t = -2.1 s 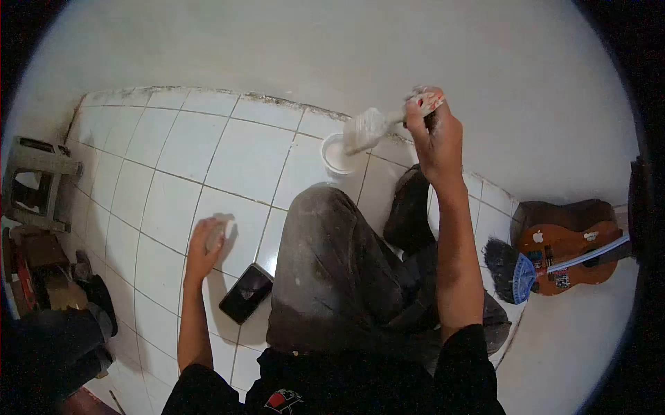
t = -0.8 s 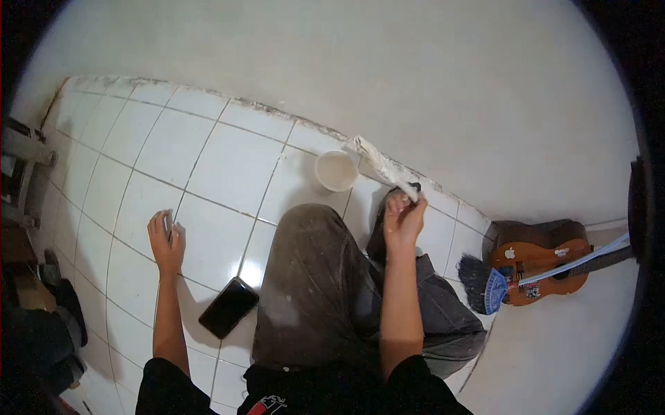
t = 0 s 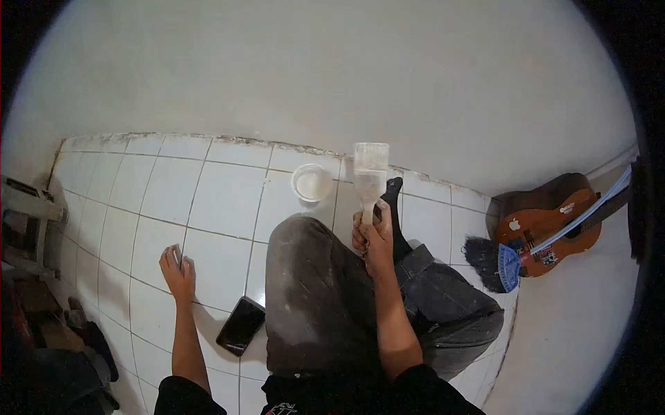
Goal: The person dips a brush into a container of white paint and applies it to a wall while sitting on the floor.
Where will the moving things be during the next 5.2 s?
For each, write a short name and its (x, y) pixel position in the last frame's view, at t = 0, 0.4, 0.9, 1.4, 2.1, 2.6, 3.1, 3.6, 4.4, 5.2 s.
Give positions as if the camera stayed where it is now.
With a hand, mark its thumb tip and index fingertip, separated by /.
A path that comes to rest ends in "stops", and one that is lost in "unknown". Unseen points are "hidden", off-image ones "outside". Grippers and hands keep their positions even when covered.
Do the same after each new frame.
white paintbrush: (369, 187) (372, 182) (397, 180) (437, 115) (425, 24) outside (387, 99) (420, 23) (405, 78) (445, 16)
right hand: (361, 220)/(372, 199) (372, 209)/(382, 192) (390, 209)/(394, 197) (422, 157)/(439, 130) (409, 64)/(432, 35) (426, 43)/(453, 9) (374, 134)/(395, 102) (410, 65)/(428, 33) (404, 103)/(412, 79) (442, 59)/(460, 23)

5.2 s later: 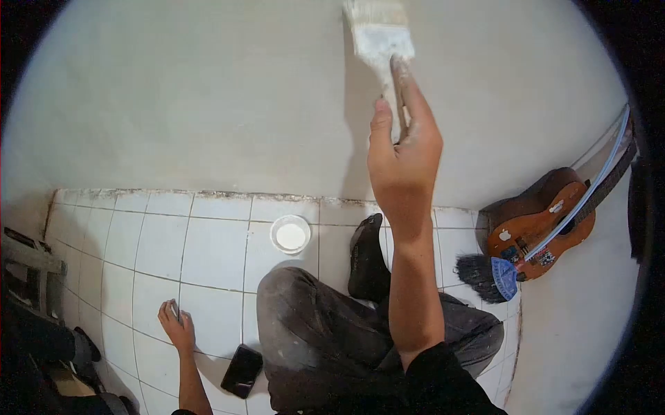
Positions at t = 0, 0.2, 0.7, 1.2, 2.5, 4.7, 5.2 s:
white paintbrush: (384, 56) (364, 104) (371, 206) (396, 219) (301, 227) hidden hidden
left hand: (181, 315)/(171, 301) (182, 315)/(172, 302) (183, 316)/(170, 302) (159, 337)/(142, 333) (161, 344)/(147, 340) unknown
right hand: (388, 107)/(402, 60) (366, 148)/(376, 110) (375, 243)/(373, 227) (424, 209)/(416, 208) (304, 218)/(307, 221) unknown

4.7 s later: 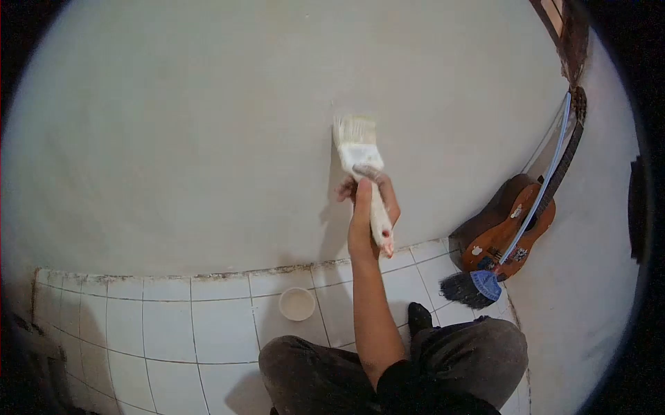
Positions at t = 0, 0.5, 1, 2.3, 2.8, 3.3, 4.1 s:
white paintbrush: hidden hidden (358, 167) (307, 295) (311, 294) (324, 286) (351, 280)

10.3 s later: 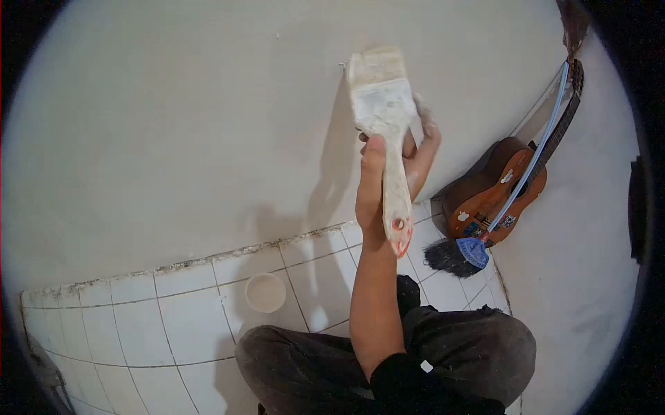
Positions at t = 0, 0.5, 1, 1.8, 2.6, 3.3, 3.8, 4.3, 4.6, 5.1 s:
white paintbrush: hidden hidden (344, 223) (286, 286) (286, 283) (307, 264) (374, 193) (357, 199) (350, 177) (380, 171)

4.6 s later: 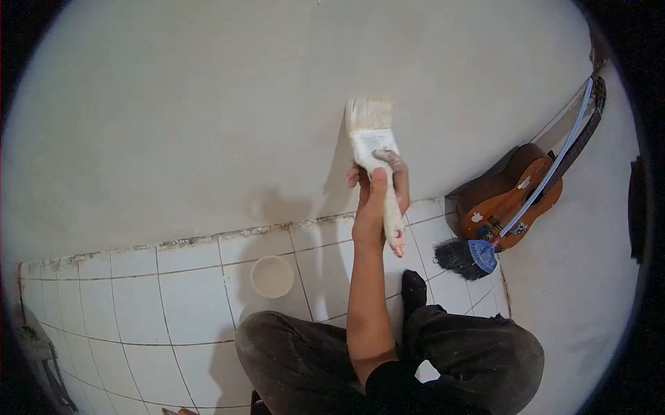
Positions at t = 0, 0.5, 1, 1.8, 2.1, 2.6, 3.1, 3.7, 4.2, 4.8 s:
white paintbrush: (378, 161) (412, 156) (423, 159) (365, 171) (388, 182) (363, 190) (357, 190) (393, 190) (366, 181) (368, 185)
right hand: (380, 169)/(380, 156) (431, 174)/(418, 153) (435, 171)/(421, 149) (364, 173)/(363, 160) (393, 188)/(389, 171) (365, 193)/(365, 180) (364, 194)/(362, 183) (410, 212)/(403, 205) (367, 186)/(367, 173) (373, 190)/(377, 173)

